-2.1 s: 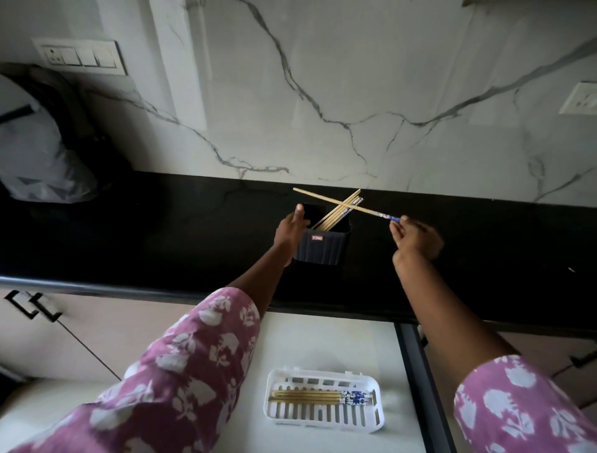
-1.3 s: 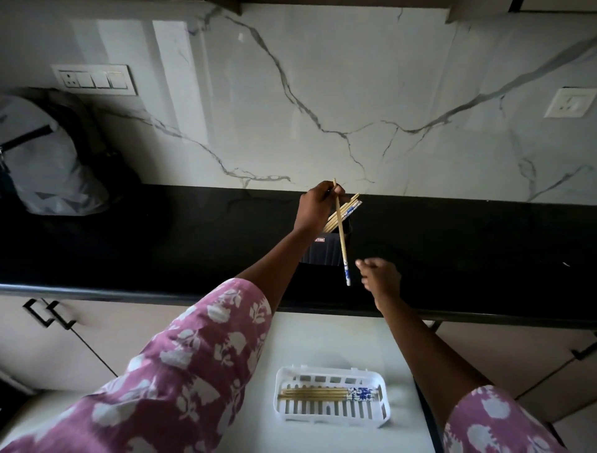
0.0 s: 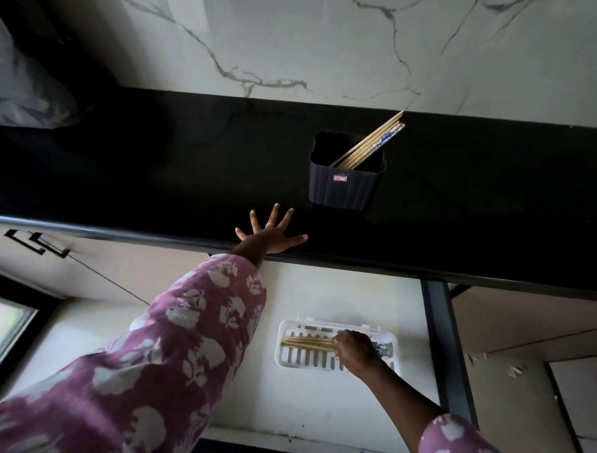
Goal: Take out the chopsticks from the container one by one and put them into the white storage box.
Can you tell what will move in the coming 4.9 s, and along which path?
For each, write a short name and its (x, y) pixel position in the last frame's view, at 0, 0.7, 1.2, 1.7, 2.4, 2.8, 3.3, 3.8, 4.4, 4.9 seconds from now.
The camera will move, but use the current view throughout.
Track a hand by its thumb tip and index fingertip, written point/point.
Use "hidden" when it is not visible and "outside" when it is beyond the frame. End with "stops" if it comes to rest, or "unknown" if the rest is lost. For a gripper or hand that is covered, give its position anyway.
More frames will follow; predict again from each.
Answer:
wooden chopstick with blue-patterned end: (328, 349) (331, 361) stops
wooden chopstick with blue-patterned end: hidden hidden hidden hidden (375, 155) (410, 135) (388, 136) (369, 161) (373, 197) (344, 274)
left hand: (309, 240)/(292, 212) (309, 240)/(291, 213) (310, 240)/(292, 213) (309, 240)/(292, 212) (309, 239)/(292, 213) (308, 237)/(291, 213) (311, 177)/(307, 170) (351, 104)/(364, 101) (381, 135)/(398, 155) (305, 210)/(300, 210)
right hand: (346, 349)/(344, 356) (351, 349)/(340, 338) (382, 191)/(378, 191) (398, 128)/(406, 124) (414, 121)/(418, 115) (461, 101)/(466, 95) (459, 158)/(461, 155) (406, 225)/(404, 218) (365, 206)/(368, 190) (344, 284)/(344, 274)

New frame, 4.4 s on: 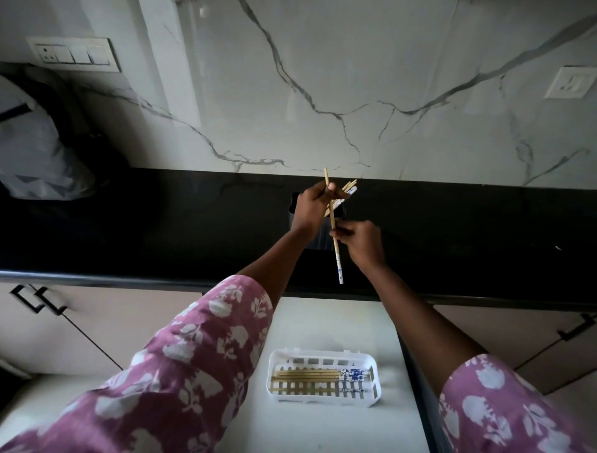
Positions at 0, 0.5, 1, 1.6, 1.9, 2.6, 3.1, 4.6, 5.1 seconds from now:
wooden chopstick with blue-patterned end: (333, 227) (321, 296) (315, 365) (310, 378) hidden hidden hidden hidden hidden
wooden chopstick with blue-patterned end: hidden hidden hidden hidden hidden hidden (332, 209) (339, 209) (340, 234)
left hand: (331, 185)/(344, 197) (287, 247)/(283, 250) (280, 277)/(267, 259) (279, 277)/(266, 260) (280, 276)/(268, 262) (279, 277)/(267, 262) (279, 277)/(267, 259) (316, 190)/(315, 188) (333, 197)/(338, 199)
right hand: (329, 234)/(330, 224) (321, 303)/(321, 297) (329, 366)/(329, 370) (318, 372)/(317, 376) (338, 327)/(332, 322) (353, 196)/(357, 195) (346, 188)/(350, 194) (376, 242)/(374, 233) (356, 253)/(360, 262)

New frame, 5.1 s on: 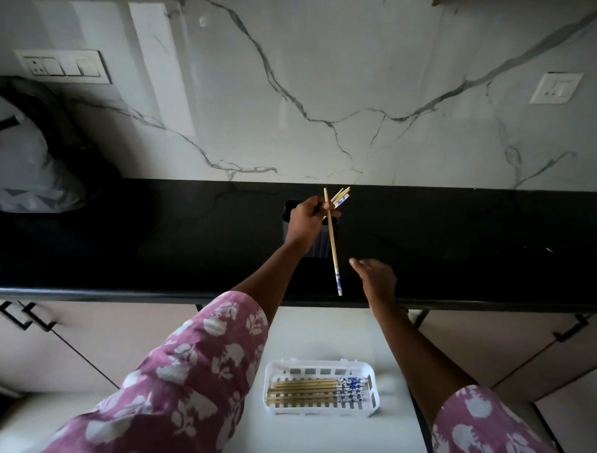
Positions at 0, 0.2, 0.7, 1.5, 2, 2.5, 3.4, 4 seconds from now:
wooden chopstick with blue-patterned end: (333, 242) (335, 253) (320, 288) (312, 387) (310, 384) hidden hidden hidden
wooden chopstick with blue-patterned end: hidden hidden hidden hidden hidden hidden (325, 217) (346, 207)
left hand: (326, 205)/(331, 207) (327, 218)/(331, 219) (296, 248)/(300, 255) (278, 286)/(260, 266) stops
right hand: (350, 261)/(355, 269) (332, 257)/(336, 250) (319, 290)/(320, 287) (325, 386)/(322, 391) (312, 381)/(313, 384) (316, 289)/(316, 293) (343, 198)/(345, 199) (372, 188)/(372, 189)

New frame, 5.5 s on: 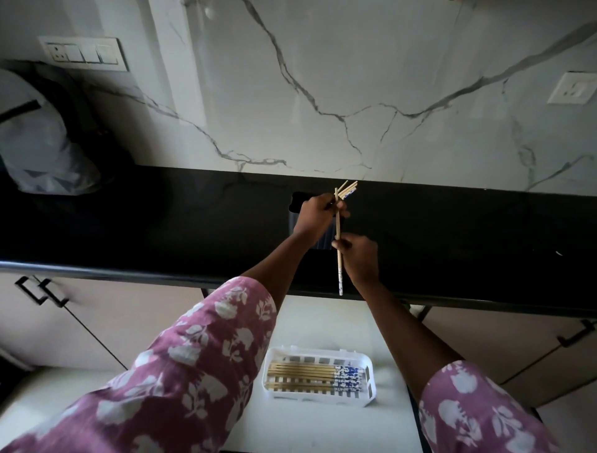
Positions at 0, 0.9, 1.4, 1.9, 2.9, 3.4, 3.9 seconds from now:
wooden chopstick with blue-patterned end: (339, 242) (324, 343) (309, 379) (309, 378) hidden hidden hidden
left hand: (336, 206)/(343, 210) (279, 272)/(263, 256) stops
right hand: (333, 240)/(334, 246) (324, 344)/(321, 345) (318, 376)/(319, 384) (307, 372)/(308, 372) (350, 211)/(348, 205) (350, 187)/(355, 190) (362, 184)/(365, 184)

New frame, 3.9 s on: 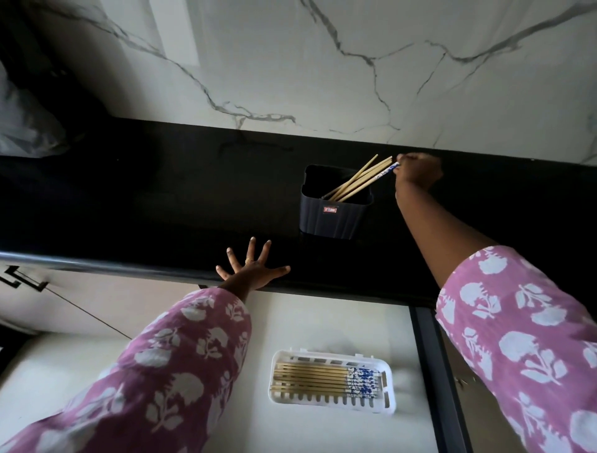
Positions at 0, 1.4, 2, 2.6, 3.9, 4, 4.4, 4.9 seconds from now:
wooden chopstick with blue-patterned end: (364, 185) (367, 229) (345, 287) (326, 374) hidden hidden hidden hidden
left hand: (293, 270)/(270, 243) (362, 186)/(376, 193) (340, 239)/(346, 249) (298, 268)/(268, 245) stops
right hand: (398, 159)/(401, 158) (387, 283)/(384, 287) (340, 292)/(343, 291) (333, 382)/(335, 390) (369, 221)/(365, 218) (375, 199)/(373, 196) (374, 153)/(382, 146) (370, 157)/(371, 144)

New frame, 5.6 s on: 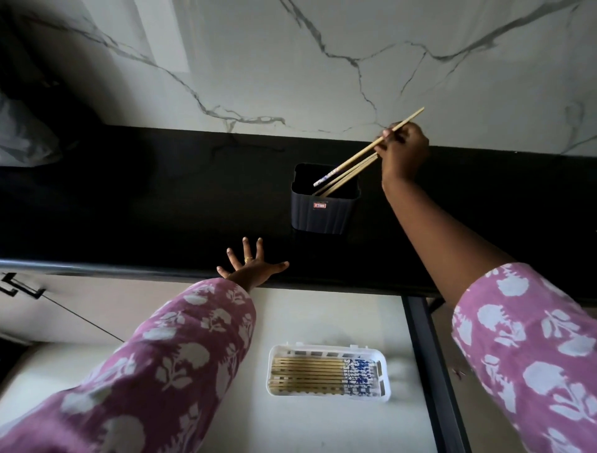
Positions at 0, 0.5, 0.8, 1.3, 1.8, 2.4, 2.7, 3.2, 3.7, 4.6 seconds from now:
wooden chopstick with blue-patterned end: (369, 147) (348, 239) (322, 344) (319, 374) hidden hidden hidden hidden hidden hidden
wooden chopstick with blue-patterned end: hidden hidden hidden hidden hidden hidden (344, 179) (353, 171) (364, 161) (320, 372)
right hand: (385, 134)/(387, 129) (350, 223)/(348, 214) (307, 332)/(303, 334) (290, 376)/(286, 362) (319, 316)/(314, 319) (364, 168)/(373, 177) (352, 161)/(364, 170) (374, 146)/(375, 153) (392, 122)/(385, 125) (297, 371)/(297, 367)

